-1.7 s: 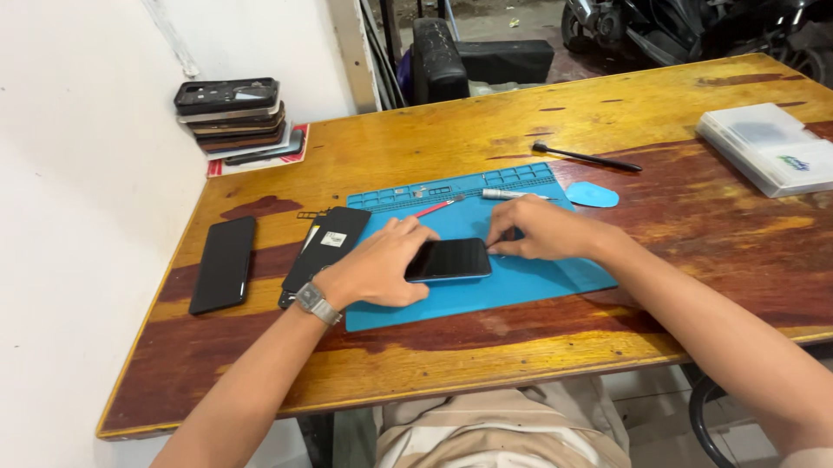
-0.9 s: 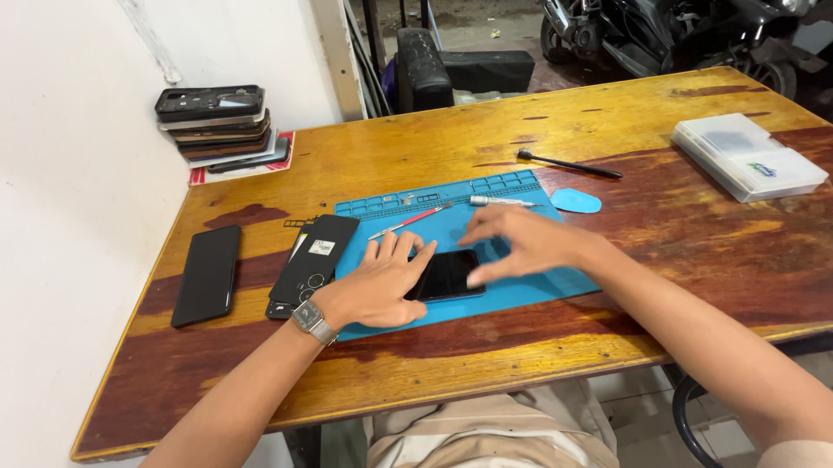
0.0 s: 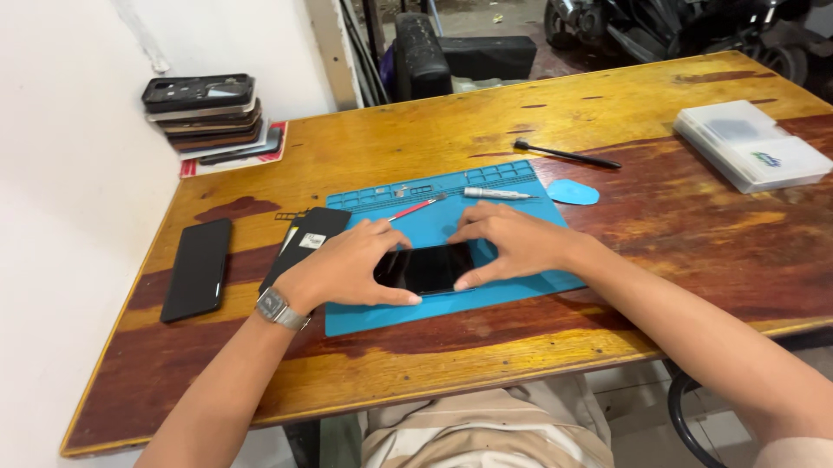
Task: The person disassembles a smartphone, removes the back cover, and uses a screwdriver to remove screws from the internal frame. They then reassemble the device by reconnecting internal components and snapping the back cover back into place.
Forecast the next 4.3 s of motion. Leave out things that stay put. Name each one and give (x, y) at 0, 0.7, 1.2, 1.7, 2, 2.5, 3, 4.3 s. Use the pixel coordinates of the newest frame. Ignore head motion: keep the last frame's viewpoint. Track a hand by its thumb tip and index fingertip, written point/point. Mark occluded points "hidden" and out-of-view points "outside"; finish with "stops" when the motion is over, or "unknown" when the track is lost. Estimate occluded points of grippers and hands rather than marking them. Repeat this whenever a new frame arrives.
blue smartphone with black screen: (424, 269) (438, 260) (439, 278) (446, 270) (470, 287) (470, 286) (449, 268) (441, 258)
left hand: (412, 308)/(403, 252) (424, 290)/(412, 237) (414, 281)/(416, 265) (433, 282)/(424, 263) (440, 295)/(443, 280) (447, 296)/(445, 276) (438, 278)/(423, 253) (408, 299)/(398, 236)
right hand: (465, 293)/(455, 243) (503, 241)/(495, 234) (505, 243)/(502, 238) (506, 243)/(503, 238) (506, 245)/(505, 239) (505, 245)/(503, 240) (481, 213)/(499, 226) (512, 187)/(521, 184)

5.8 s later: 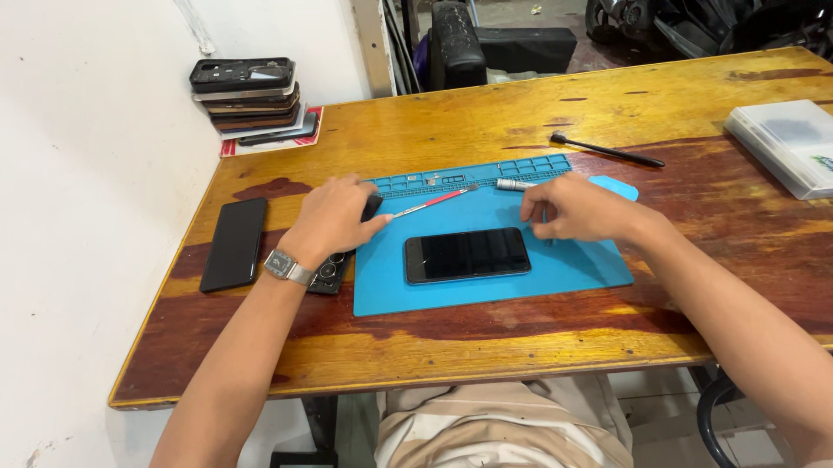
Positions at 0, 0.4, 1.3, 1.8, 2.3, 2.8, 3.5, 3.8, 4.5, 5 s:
black smartphone body with exposed battery: (325, 283) (343, 249) (337, 256) (336, 255) (411, 225) (455, 245) (464, 179) (466, 181) (467, 186) (469, 192)
black phone back cover with white sticker: (341, 247) (325, 249) (327, 254) (327, 253) (407, 219) (467, 236) (460, 175) (461, 176) (464, 180) (466, 183)
left hand: (385, 221)/(367, 200) (357, 227)/(324, 217) (371, 237)/(333, 228) (368, 237)/(332, 224) (427, 249)/(407, 196) (465, 273)/(464, 203) (402, 166)/(411, 164) (403, 170)/(417, 166) (404, 169)/(420, 185) (408, 181)/(424, 176)
right hand: (537, 233)/(528, 222) (531, 232)/(522, 221) (522, 239)/(520, 227) (519, 242)/(519, 227) (496, 222)/(492, 201) (474, 237)/(463, 226) (507, 185)/(497, 175) (508, 185)/(500, 172) (485, 233)/(496, 148) (501, 217)/(477, 180)

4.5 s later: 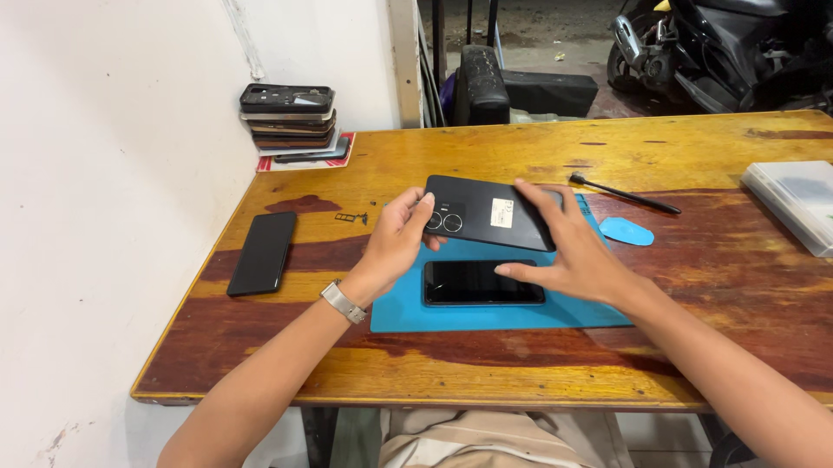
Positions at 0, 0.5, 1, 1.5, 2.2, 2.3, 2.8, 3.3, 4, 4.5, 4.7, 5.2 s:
black smartphone body with exposed battery: (492, 217) (494, 223) (486, 243) (489, 250) (487, 247) (488, 247) (485, 239) stops
black phone back cover with white sticker: (492, 212) (495, 215) (487, 235) (519, 217) (498, 235) (499, 236) (527, 199) (522, 228) (534, 224) stops
left hand: (433, 196)/(446, 213) (436, 209)/(451, 204) (478, 257)/(469, 198) (475, 269)/(476, 208) (477, 257)/(472, 189) (477, 259)/(472, 190) (471, 255)/(467, 188) (473, 261)/(470, 196) (488, 275)/(476, 202) stops
right hand: (506, 262)/(521, 184) (522, 249)/(503, 213) (512, 269)/(506, 217) (552, 229)/(530, 218) (513, 271)/(505, 223) (512, 273)/(507, 221) (529, 230)/(533, 201) (529, 249)/(536, 233) (506, 266)/(510, 261) (510, 269)/(505, 259) (511, 271)/(508, 260) (507, 277)/(502, 260)

